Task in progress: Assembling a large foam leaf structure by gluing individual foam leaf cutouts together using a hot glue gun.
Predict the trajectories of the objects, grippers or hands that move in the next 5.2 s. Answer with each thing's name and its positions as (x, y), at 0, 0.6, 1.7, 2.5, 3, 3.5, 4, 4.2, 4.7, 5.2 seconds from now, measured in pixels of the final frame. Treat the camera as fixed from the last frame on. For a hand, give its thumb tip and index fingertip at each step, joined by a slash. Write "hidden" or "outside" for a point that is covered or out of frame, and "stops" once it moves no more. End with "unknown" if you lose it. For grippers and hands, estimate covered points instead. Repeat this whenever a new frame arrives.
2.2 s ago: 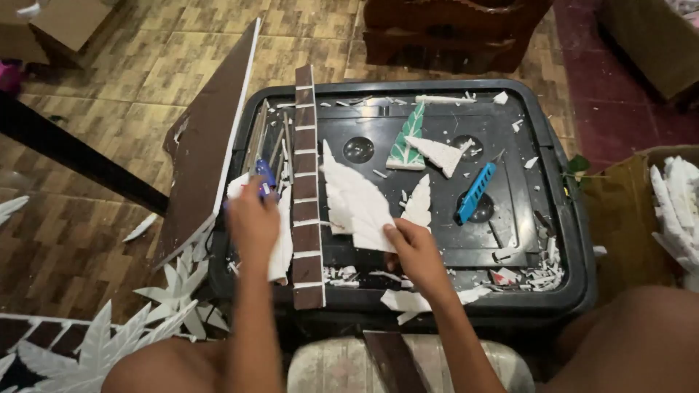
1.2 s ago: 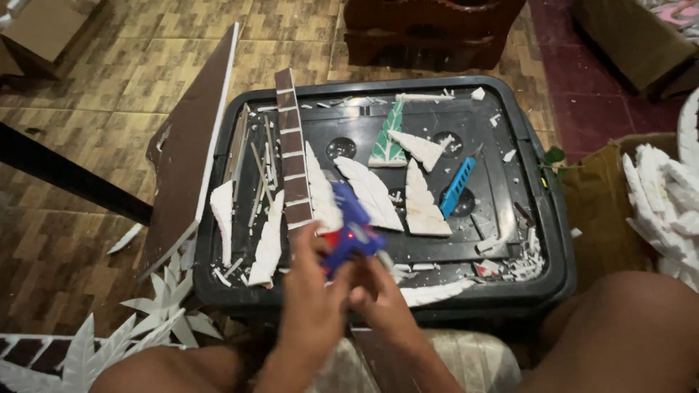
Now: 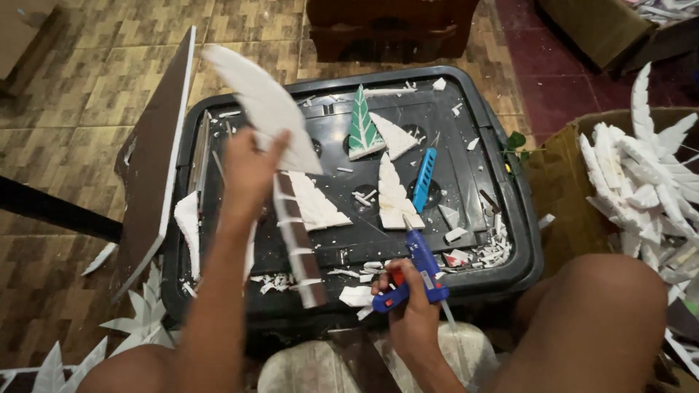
blue hot glue gun: (418, 275) (409, 273) (399, 297) (399, 298) (395, 302) (400, 301) (400, 303) (398, 302) (397, 303) (424, 322)
broad curved white foam leaf: (265, 107) (158, 198) (342, 222) (346, 227) (352, 225) (324, 228) (310, 220) (326, 225) (290, 211) (255, 226)
long brown and white foam strip: (284, 196) (307, 163) stops
left hand: (284, 139)/(274, 147) (150, 227)/(152, 226) (333, 219)/(336, 243) (336, 221)/(356, 230) (341, 222)/(362, 231) (313, 223)/(338, 230) (297, 225)/(327, 228) (311, 238)/(347, 227) (279, 225)/(314, 212) (302, 242)/(291, 226)
right hand: (406, 266)/(392, 268) (415, 258)/(393, 264) (421, 283)/(389, 296) (425, 274)/(379, 283) (418, 275)/(386, 306) (422, 284)/(388, 289) (420, 284)/(385, 290) (420, 285)/(389, 301) (415, 287)/(381, 293) (447, 307)/(412, 316)

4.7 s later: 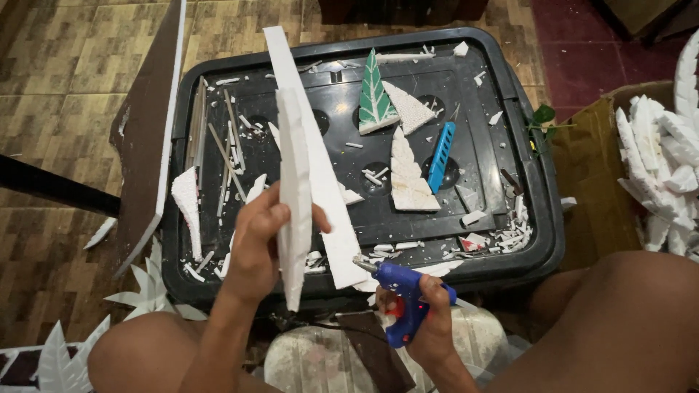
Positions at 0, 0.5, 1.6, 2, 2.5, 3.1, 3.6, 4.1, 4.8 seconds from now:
blue hot glue gun: (407, 295) (433, 313) (460, 329) (463, 330) (448, 323) (443, 326) (444, 322) (438, 319) (420, 316)
broad curved white foam leaf: (294, 198) (255, 208) (263, 217) stops
small white foam scrap: (472, 217) (472, 217) (472, 217) (456, 234) (429, 263) (408, 263) (272, 198) (196, 162) (205, 166)
left hand: (281, 214)/(320, 198) (306, 227)/(294, 209) (473, 232)/(474, 206) (454, 232)/(451, 221) (412, 261)/(420, 256) (391, 261)/(398, 254) (335, 220)/(333, 217) (178, 171)/(183, 167) (267, 227)/(245, 220)
right hand: (427, 279)/(389, 284) (459, 298)/(421, 305) (469, 333)/(443, 315) (469, 335)/(443, 320) (467, 323)/(428, 320) (461, 320)/(424, 325) (458, 323)/(423, 323) (449, 317)/(418, 318) (433, 314)/(401, 319)

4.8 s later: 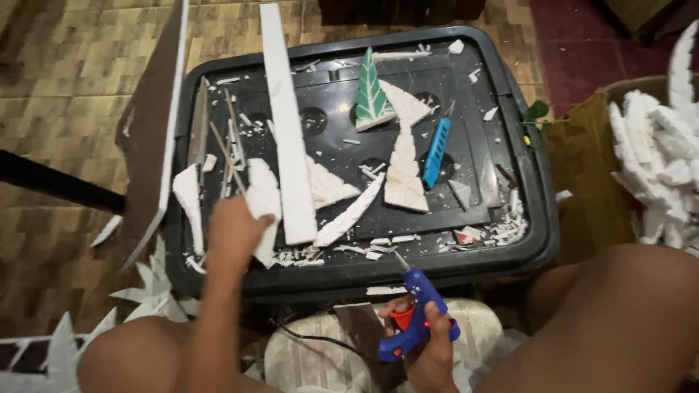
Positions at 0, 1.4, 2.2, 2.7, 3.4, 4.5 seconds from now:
blue hot glue gun: (421, 309) (397, 270) (398, 274) (396, 282) (389, 295) (392, 297)
broad curved white foam leaf: (263, 207) (320, 190) (327, 188) (320, 185) (304, 182) (302, 179)
left hand: (269, 223)/(247, 217) (312, 199)/(310, 167) (318, 200)/(316, 166) (314, 197)/(308, 161) (298, 192)/(293, 162) (295, 190)/(290, 158)
right hand: (433, 306)/(402, 312) (426, 259)/(383, 258) (429, 262)/(387, 277) (424, 273)/(380, 278) (415, 291)/(371, 285) (416, 289)/(375, 284)

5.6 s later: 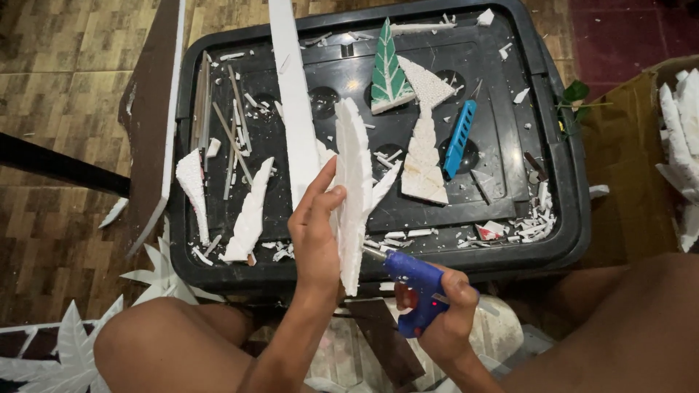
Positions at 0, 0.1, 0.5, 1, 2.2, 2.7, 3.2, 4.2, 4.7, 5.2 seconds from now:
blue hot glue gun: (418, 285) (417, 289) (413, 299) (415, 304) (416, 305) (420, 272) (244, 214) (234, 225) stops
broad curved white foam leaf: (352, 193) (350, 192) (335, 183) (326, 179) (327, 185) (180, 169) (36, 196) (162, 187) (249, 157) (334, 158)
stained pointed foam leaf: (423, 164) (423, 164) (423, 164) (423, 164) (423, 164) (423, 164) (423, 164) (423, 164) (427, 160) (497, 165)
left hand: (338, 197)/(336, 162) (334, 196)/(333, 161) (321, 188)/(319, 153) (312, 184)/(308, 151) (311, 187)/(310, 153) (174, 173)/(189, 174) (25, 212)/(50, 212) (151, 194)/(170, 195) (239, 164)/(241, 152) (325, 177)/(316, 157)
right hand: (453, 278)/(400, 278) (449, 284)/(398, 280) (444, 292)/(390, 290) (445, 301)/(390, 285) (445, 300)/(389, 299) (446, 253)/(413, 246) (250, 227)/(253, 215) (424, 173)/(430, 160) (419, 159)/(444, 145) (498, 167)/(511, 156)

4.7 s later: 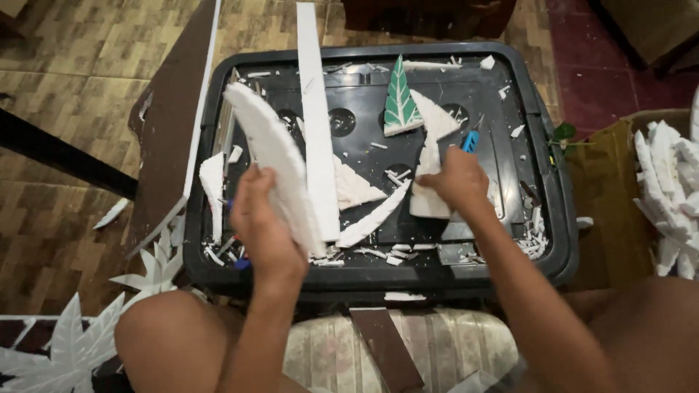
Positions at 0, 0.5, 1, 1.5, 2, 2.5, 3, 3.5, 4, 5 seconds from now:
broad curved white foam leaf: (278, 167) (356, 173) (357, 166) (359, 165) (360, 162) (360, 163) (383, 158) (388, 155) (387, 153) (395, 153)
stained pointed foam leaf: (429, 183) (497, 189) (476, 202) (473, 202) (471, 203) (467, 203) (490, 193) (495, 189) (498, 188) (505, 188)
left hand: (271, 172)/(271, 162) (350, 188)/(339, 171) (360, 191)/(338, 170) (366, 192)/(340, 173) (363, 183)/(340, 168) (360, 179)/(340, 166) (402, 201)/(377, 168) (426, 228)/(404, 192) (428, 231)/(403, 198) (438, 229)/(415, 194)
right hand: (421, 182)/(444, 171) (498, 190)/(508, 182) (468, 205)/(476, 201) (470, 209)/(472, 202) (462, 212)/(468, 209) (459, 210)/(466, 207) (461, 224)/(455, 212) (465, 220)/(460, 202) (464, 221)/(460, 211) (471, 220)/(468, 208)

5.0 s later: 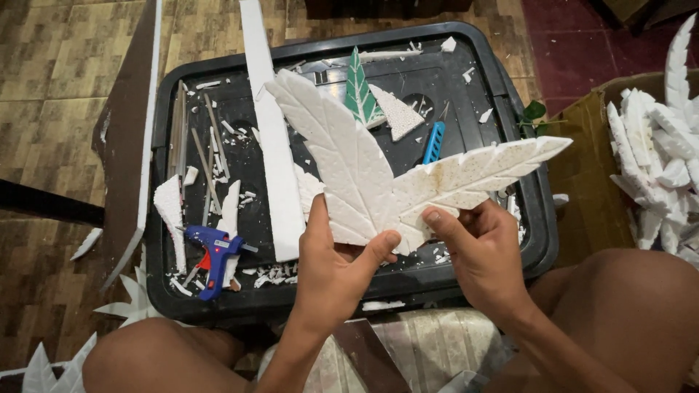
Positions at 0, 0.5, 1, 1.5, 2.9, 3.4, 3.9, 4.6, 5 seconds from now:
broad curved white foam leaf: (343, 159) (343, 159) (343, 165) (339, 173) (390, 196) (338, 168) (335, 165) (342, 159) (342, 162)
stained pointed foam leaf: (469, 182) (469, 183) (462, 185) (476, 194) (305, 149) (477, 165) (465, 179) stops
left hand: (396, 237)/(370, 201) (379, 235)/(360, 189) (385, 230)/(369, 203) (388, 237)/(371, 209) (359, 233)/(390, 237) (349, 217)/(354, 200) (389, 251)/(352, 194) (385, 250)/(360, 200) (390, 250)/(358, 208)
right hand: (436, 220)/(433, 207) (445, 217)/(437, 208) (429, 208)/(428, 215) (421, 221)/(428, 249) (419, 237)/(412, 220) (477, 204)/(453, 189) (442, 221)/(433, 208) stops

